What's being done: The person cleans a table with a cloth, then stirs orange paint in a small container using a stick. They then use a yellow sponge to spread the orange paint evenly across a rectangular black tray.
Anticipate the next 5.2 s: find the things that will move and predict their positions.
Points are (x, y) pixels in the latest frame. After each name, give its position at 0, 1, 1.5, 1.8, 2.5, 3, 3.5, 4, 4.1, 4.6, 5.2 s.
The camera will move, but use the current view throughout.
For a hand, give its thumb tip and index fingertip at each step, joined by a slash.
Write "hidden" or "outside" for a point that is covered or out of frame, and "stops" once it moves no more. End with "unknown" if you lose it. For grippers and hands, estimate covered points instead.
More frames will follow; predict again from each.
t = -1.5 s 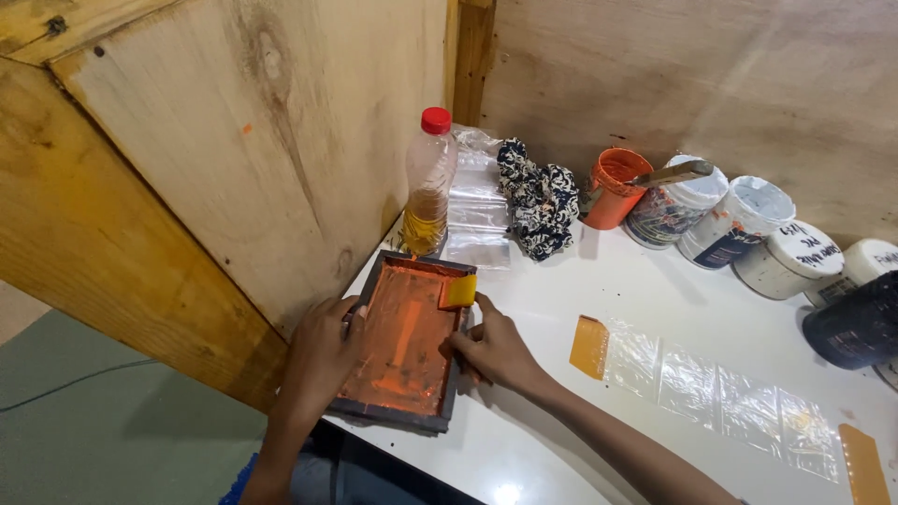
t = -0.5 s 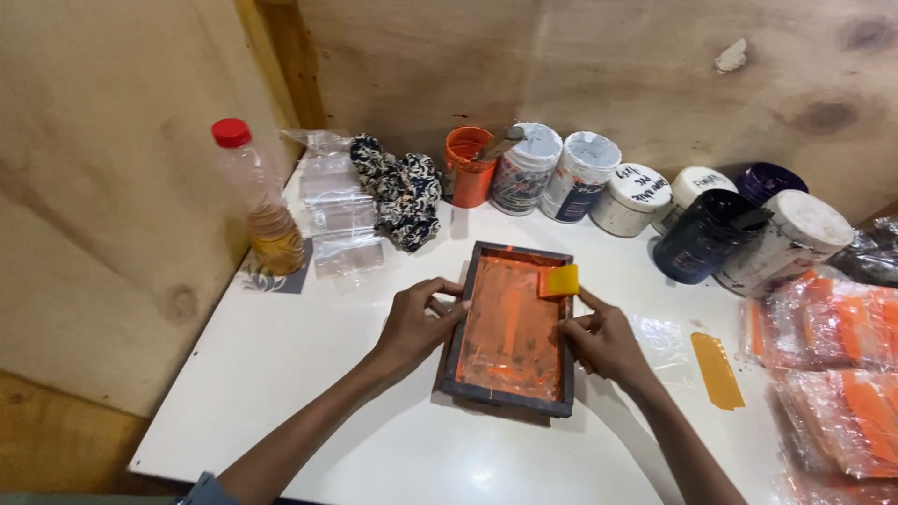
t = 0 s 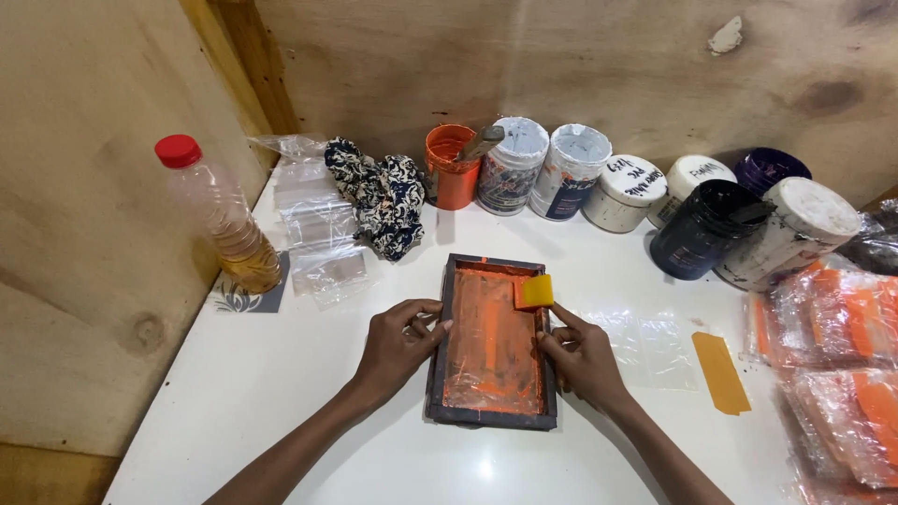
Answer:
yellow squeegee: (533, 292) (532, 292) (531, 292) (531, 292) (521, 288) (512, 272) (480, 291) (483, 294) (488, 293) (508, 272) (504, 273)
left hand: (446, 326)/(439, 311) (445, 328)/(442, 315) (427, 299)/(426, 286) (438, 286)/(441, 263) (446, 294)/(457, 261) (446, 296)/(456, 262) (446, 295)/(456, 261) (445, 294)/(456, 259) stops
right hand: (543, 337)/(550, 300) (540, 339)/(548, 304) (542, 327)/(553, 294) (553, 322)/(552, 298) (527, 283)/(540, 254) (527, 272)/(524, 250) (492, 294)/(484, 284) (497, 302)/(488, 291) (501, 300)/(491, 286) (519, 277)/(509, 261) (512, 278)/(504, 265)

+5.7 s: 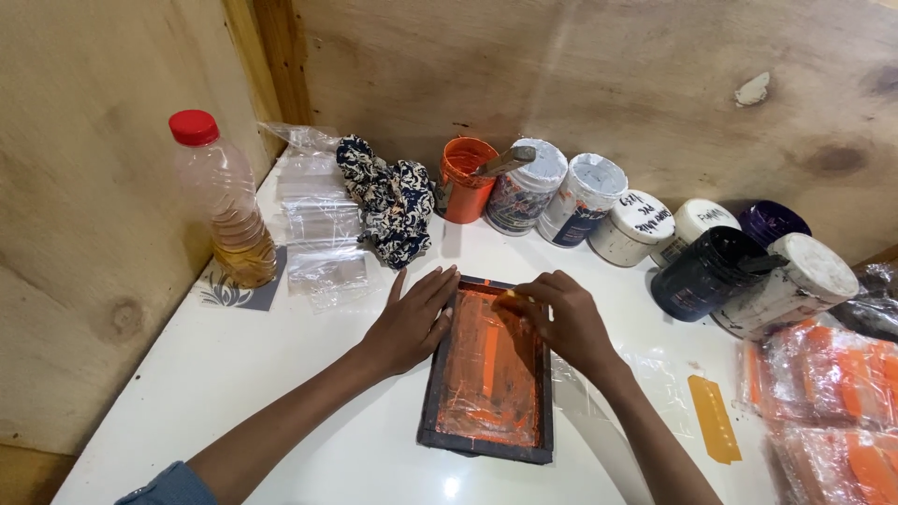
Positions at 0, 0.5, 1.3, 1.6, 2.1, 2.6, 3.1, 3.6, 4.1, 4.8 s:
yellow squeegee: (512, 302) (522, 298) (519, 298) (509, 296) (496, 298) (494, 301) (493, 305) (488, 324) (484, 352) (482, 389)
right hand: (523, 303)/(515, 291) (538, 300)/(524, 272) (530, 298)/(517, 277) (523, 299)/(511, 281) (508, 304)/(505, 297) (510, 309)/(501, 304) (506, 317)/(499, 310) (507, 335)/(495, 326) (510, 364)/(494, 346) (503, 412)/(493, 382)

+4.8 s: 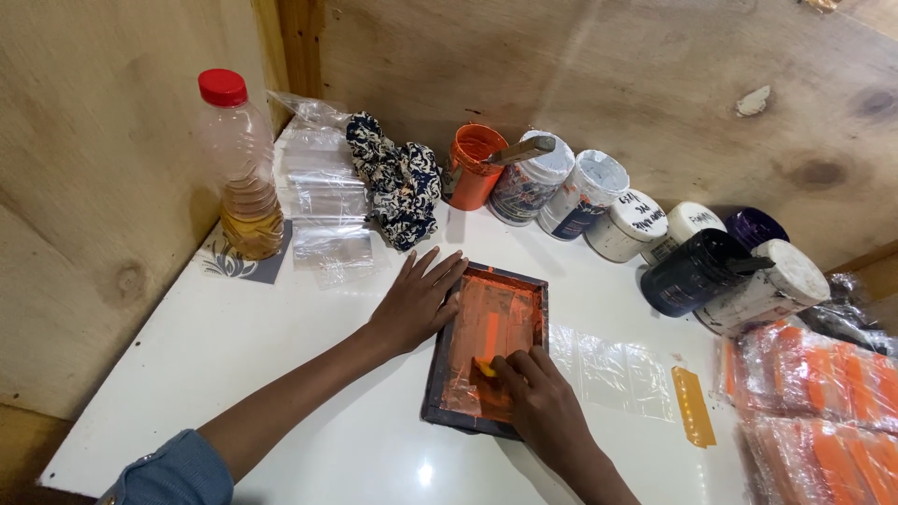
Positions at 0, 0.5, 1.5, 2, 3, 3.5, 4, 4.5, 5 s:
yellow squeegee: (483, 369) (486, 399) (482, 282) (471, 316) (514, 338) (496, 278) (493, 283) (489, 297) (486, 344)
right hand: (501, 392)/(494, 363) (514, 410)/(500, 388) (489, 287)/(486, 283) (493, 315)/(478, 316) (534, 340)/(519, 332) (506, 282)/(502, 277) (502, 293)/(501, 286) (508, 313)/(497, 301) (503, 357)/(494, 340)

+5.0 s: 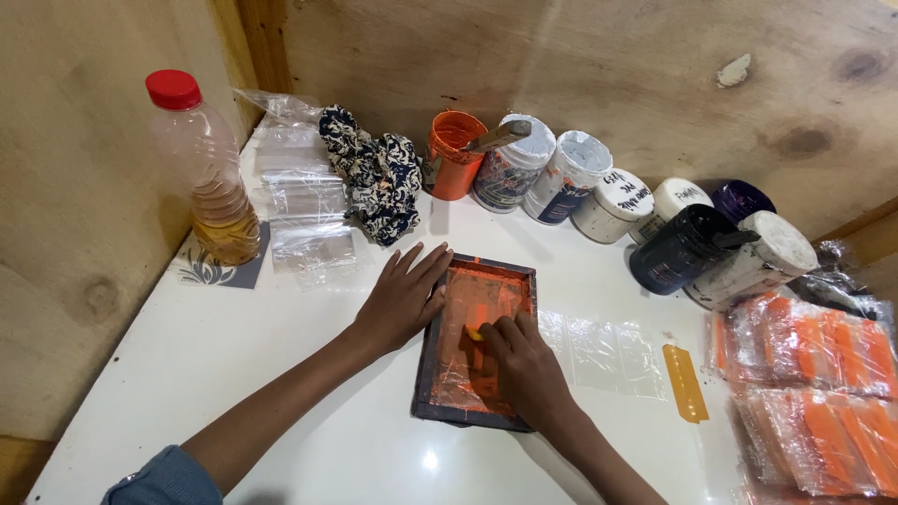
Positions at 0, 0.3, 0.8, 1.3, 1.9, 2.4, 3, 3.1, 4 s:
yellow squeegee: (474, 335) (472, 364) (512, 345) (522, 307) stops
left hand: (445, 292)/(449, 252) (444, 293)/(449, 253) (443, 292)/(449, 252) (450, 298)/(446, 262) (453, 309)/(448, 281) (445, 312)/(453, 275) (446, 311)/(447, 277) (445, 312)/(445, 279) (442, 310)/(439, 282)
right hand: (491, 347)/(482, 332) (487, 385)/(481, 359) (528, 344)/(517, 337) (534, 305)/(538, 284) (544, 335)/(537, 308) (537, 341)/(529, 309) stops

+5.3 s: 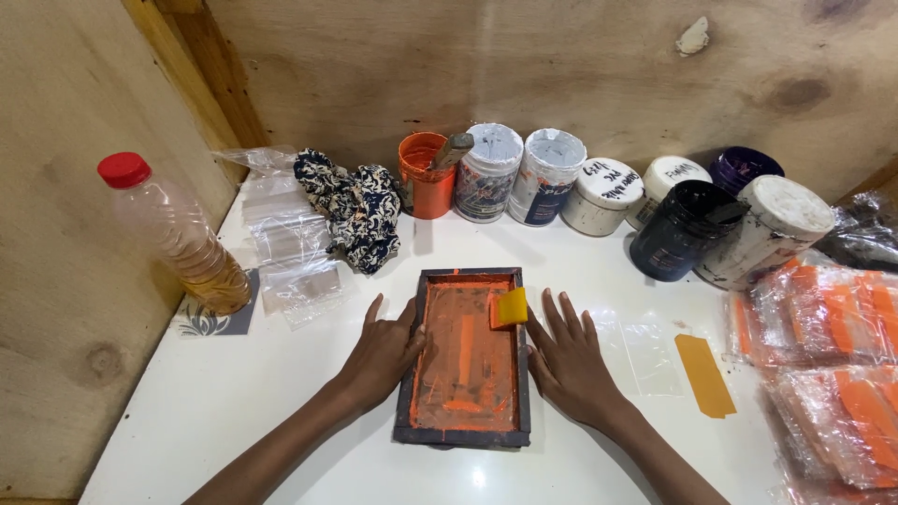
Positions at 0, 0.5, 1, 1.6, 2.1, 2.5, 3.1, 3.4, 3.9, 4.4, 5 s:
black rectangular screen frame with orange paint: (466, 356) (398, 303) (380, 289) (410, 306) (471, 354) (486, 355) stops
yellow squeegee: (508, 309) (444, 250) (423, 231) (455, 252) (515, 305) (527, 311) stops
left hand: (422, 327)/(429, 308) (349, 276)/(361, 257) (322, 266)/(336, 250) (362, 276)/(373, 250) (422, 324)/(429, 290) (444, 344)/(449, 297) (447, 352)/(449, 300) (448, 350)/(451, 300) (446, 353)/(453, 309) (451, 343)/(433, 303) (450, 357)/(446, 290)
right hand: (527, 350)/(523, 309) (514, 360)/(515, 308) (471, 412)/(441, 369) (512, 364)/(498, 322) (526, 361)/(522, 324) (536, 361)/(537, 336) (537, 364)/(548, 346) (537, 363)/(547, 343) (536, 365)/(545, 340) (541, 334)/(555, 332) (534, 317)/(544, 312)

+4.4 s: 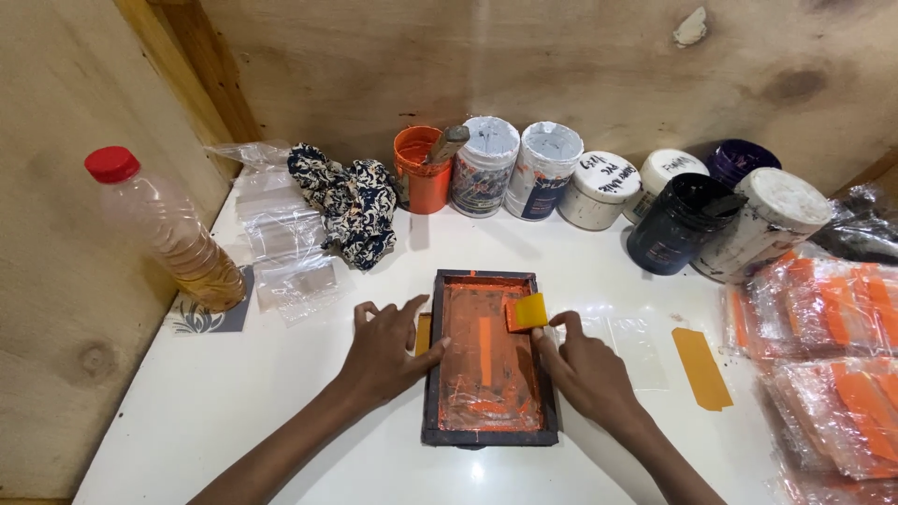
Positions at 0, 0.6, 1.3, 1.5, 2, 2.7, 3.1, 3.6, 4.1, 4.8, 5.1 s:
yellow squeegee: (526, 313) (524, 312) (497, 286) (489, 279) (481, 283) (481, 291) (480, 300) (477, 322) (478, 348) (482, 387) (484, 405)
left hand: (447, 341)/(429, 301) (446, 356)/(442, 289) stops
right hand: (538, 331)/(552, 330) (530, 315)/(540, 309) (513, 285)/(512, 275) (506, 282)/(502, 273) (495, 285)/(489, 284) (500, 299)/(488, 294) (495, 312)/(486, 304) (495, 332)/(485, 323) (493, 354)/(484, 347) (506, 401)/(490, 383) (515, 408)/(494, 401)

